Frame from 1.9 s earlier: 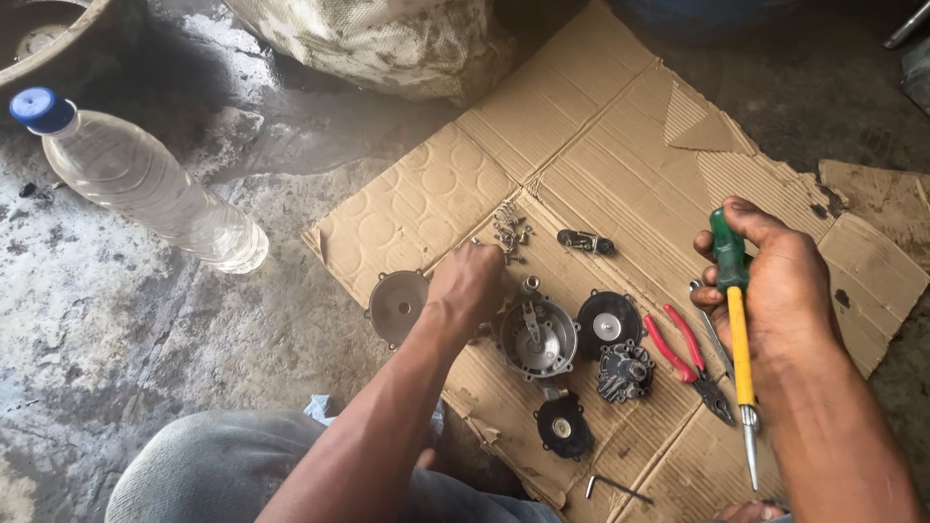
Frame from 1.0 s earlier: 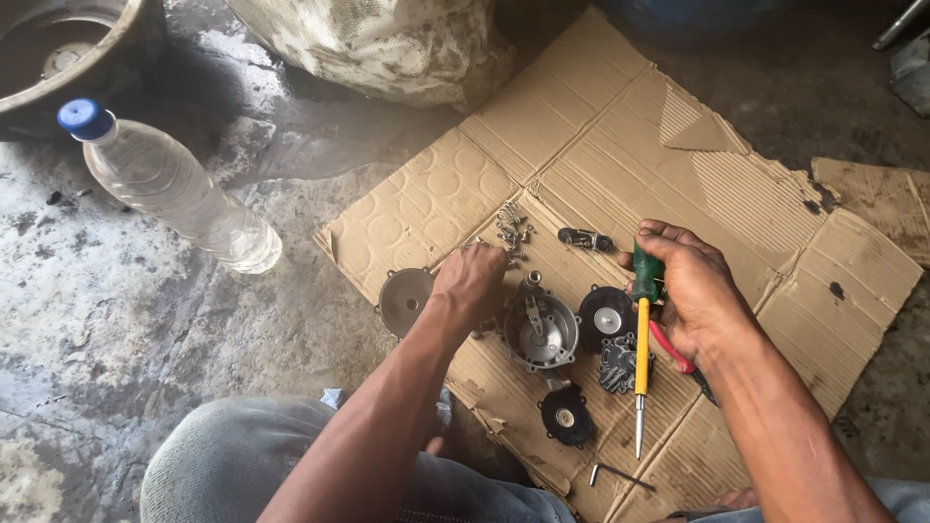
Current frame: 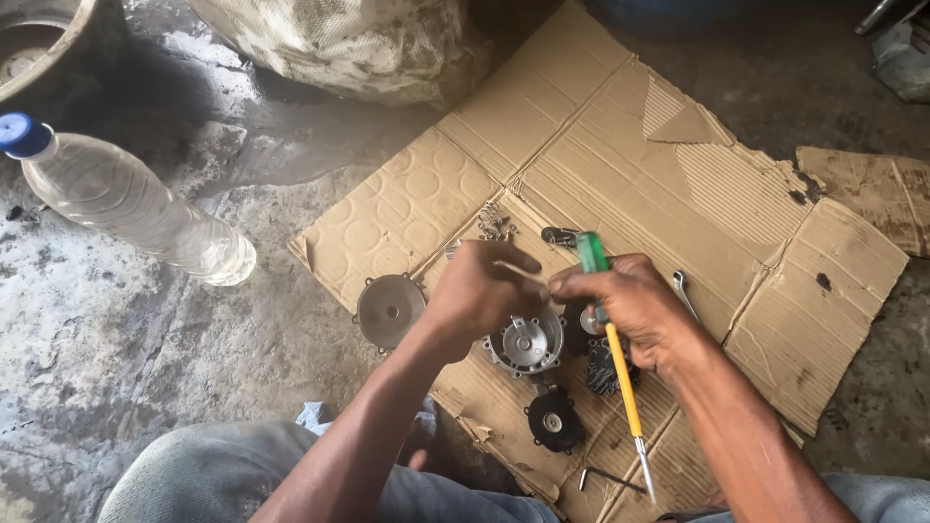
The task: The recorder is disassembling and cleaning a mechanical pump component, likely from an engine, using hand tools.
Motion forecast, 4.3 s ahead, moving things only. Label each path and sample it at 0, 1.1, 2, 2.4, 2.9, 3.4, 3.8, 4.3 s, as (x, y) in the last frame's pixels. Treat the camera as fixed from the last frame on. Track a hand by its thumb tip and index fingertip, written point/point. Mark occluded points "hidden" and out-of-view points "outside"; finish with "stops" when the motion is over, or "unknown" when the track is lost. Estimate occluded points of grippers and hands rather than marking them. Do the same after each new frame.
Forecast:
green and yellow screwdriver: (615, 344) (601, 345) (579, 365) (556, 362) (517, 317) (516, 316) (517, 317) (508, 320)
round silver pump housing: (526, 340) (526, 340) (518, 342) (506, 338) (495, 340) (493, 341) stops
left hand: (543, 292)/(533, 275) (542, 283)/(526, 262) (527, 300)/(505, 275) (490, 242)/(463, 226) (484, 246)/(463, 236) (482, 257)/(460, 240) (492, 272)/(469, 254) (493, 278)/(472, 257)
right hand: (559, 290)/(558, 293) (558, 292)/(551, 285) (520, 321)/(526, 305) (513, 311)/(522, 315) (508, 318)/(522, 323) (506, 317)/(520, 321) (506, 320)/(525, 324) (503, 323)/(513, 316)

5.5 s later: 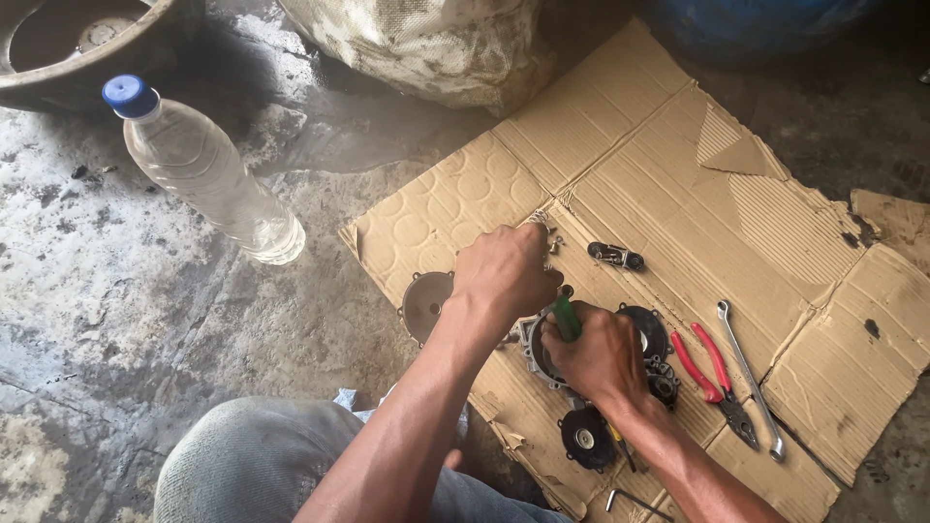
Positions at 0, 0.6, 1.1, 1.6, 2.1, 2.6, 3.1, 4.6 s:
green and yellow screwdriver: (570, 323) (568, 326) (678, 299) (670, 270) (639, 278) (632, 282) (624, 283) (631, 289)
round silver pump housing: (545, 349) (543, 351) (568, 345) stops
left hand: (551, 284)/(531, 267) (551, 288)/(533, 268) (531, 322)/(524, 307) (550, 327)/(534, 316) stops
right hand: (551, 325)/(563, 336) (548, 329)/(567, 340) (673, 242)/(672, 285) (686, 254)/(724, 219) (637, 276)/(671, 235) (626, 280)/(661, 241) (621, 281)/(653, 241) (631, 290)/(659, 252)

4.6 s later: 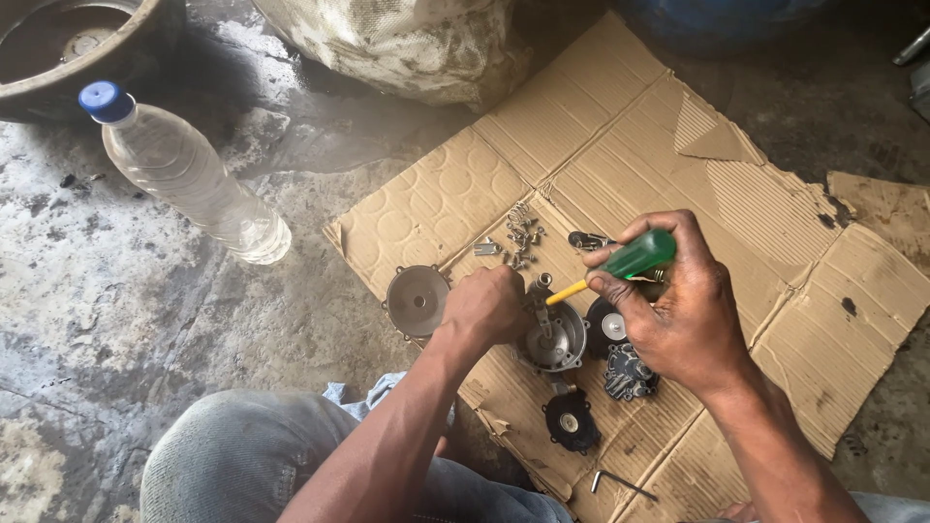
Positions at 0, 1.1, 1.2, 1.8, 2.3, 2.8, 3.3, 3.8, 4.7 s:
green and yellow screwdriver: (599, 276) (583, 280) (582, 280) (568, 273) (545, 281) (557, 277) stops
right hand: (599, 277)/(624, 239) (581, 280)/(605, 239) (580, 279)/(606, 240) (564, 274)/(613, 230) (548, 272)/(565, 252) (542, 271)/(581, 262) (553, 266)/(573, 263) (557, 253)/(582, 257) (544, 258)/(578, 254)

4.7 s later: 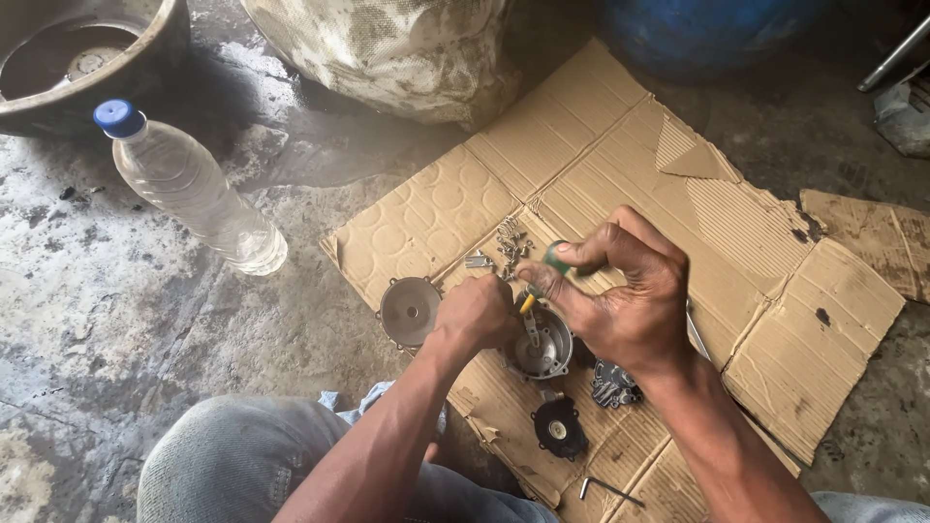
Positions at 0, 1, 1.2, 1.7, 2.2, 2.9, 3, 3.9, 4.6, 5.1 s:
green and yellow screwdriver: (541, 282) (543, 281) (538, 282) (532, 296) (528, 298) (525, 299) (534, 296) (536, 284) stops
right hand: (532, 269)/(563, 265) (542, 262)/(560, 246) (540, 264)/(557, 247) (513, 276)/(535, 258) (524, 269)/(545, 261) (509, 272)/(539, 265) (515, 263)/(546, 261) (529, 260)/(561, 249) (529, 263)/(561, 250) (542, 258)/(571, 249)

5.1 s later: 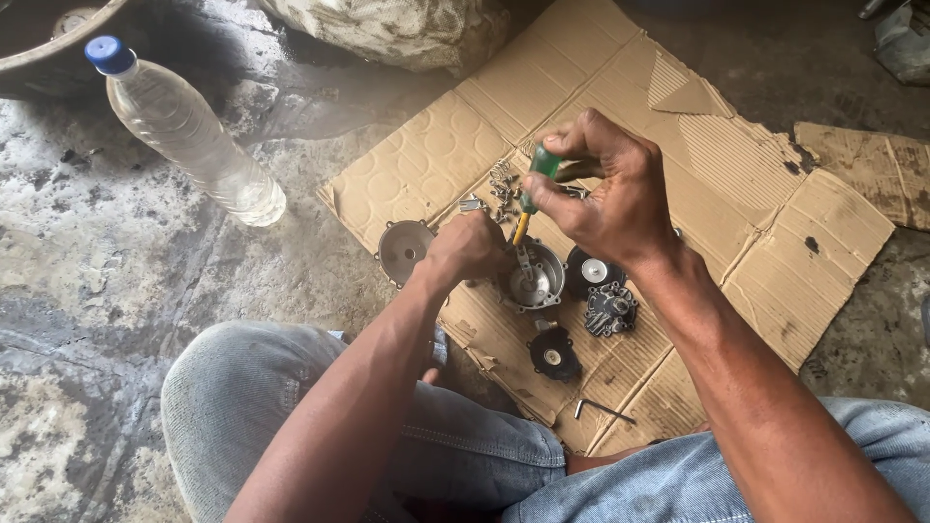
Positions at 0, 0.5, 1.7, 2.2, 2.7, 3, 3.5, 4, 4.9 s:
green and yellow screwdriver: (529, 203) (523, 205) (519, 219) (528, 205) (515, 196) (518, 207) (527, 195) (532, 213) (605, 193)
left hand: (507, 261)/(499, 252) (509, 258)/(498, 254) (501, 266)/(497, 256) (500, 299)/(493, 280) (502, 298)/(493, 282) (501, 300)/(493, 280) (510, 301)/(497, 278) (519, 299)/(500, 276) (537, 270)/(518, 245)
right hand: (531, 175)/(559, 163) (520, 179)/(549, 170) (518, 164)/(511, 194) (562, 132)/(562, 173) (532, 132)/(519, 169) (536, 155)/(547, 195) (562, 139)/(567, 178) (568, 153)/(563, 185) (681, 122)/(676, 138)

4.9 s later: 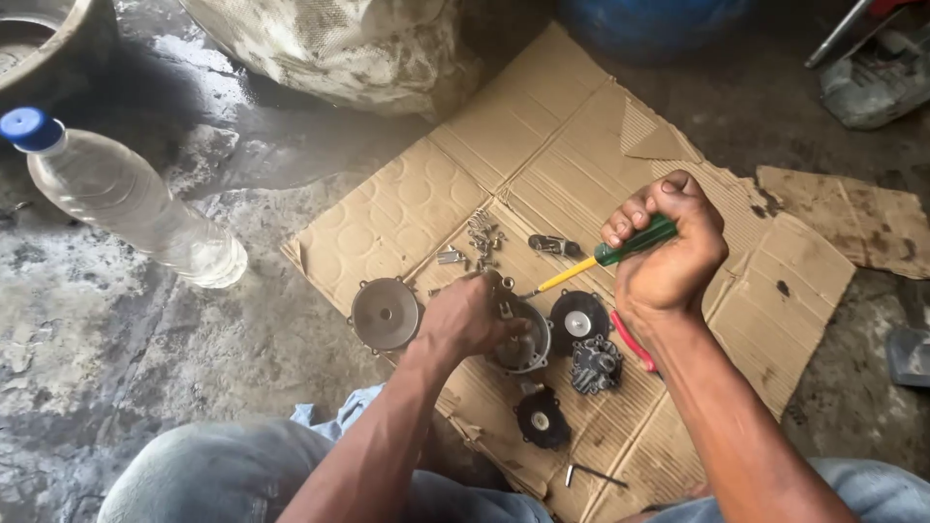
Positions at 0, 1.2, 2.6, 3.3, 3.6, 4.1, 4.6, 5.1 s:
green and yellow screwdriver: (597, 259) (566, 265) (561, 256) (549, 260) (539, 250) (546, 264) stops
round silver pump housing: (519, 337) (523, 337) (524, 336) (526, 338) (539, 318) (519, 345) stops
left hand: (523, 325)/(502, 297) (515, 308)/(504, 297) (515, 301)/(505, 290) (520, 296)/(497, 305) (503, 291)/(497, 300) (505, 308)/(505, 289) (514, 307)/(508, 289) (514, 306)/(507, 285)
right hand: (672, 192)/(666, 206) (609, 198)/(592, 228) (585, 187)/(598, 237) (578, 187)/(575, 219) (565, 185)/(566, 222) (574, 198)/(588, 241) (575, 208)/(591, 250) (583, 195)/(596, 236)

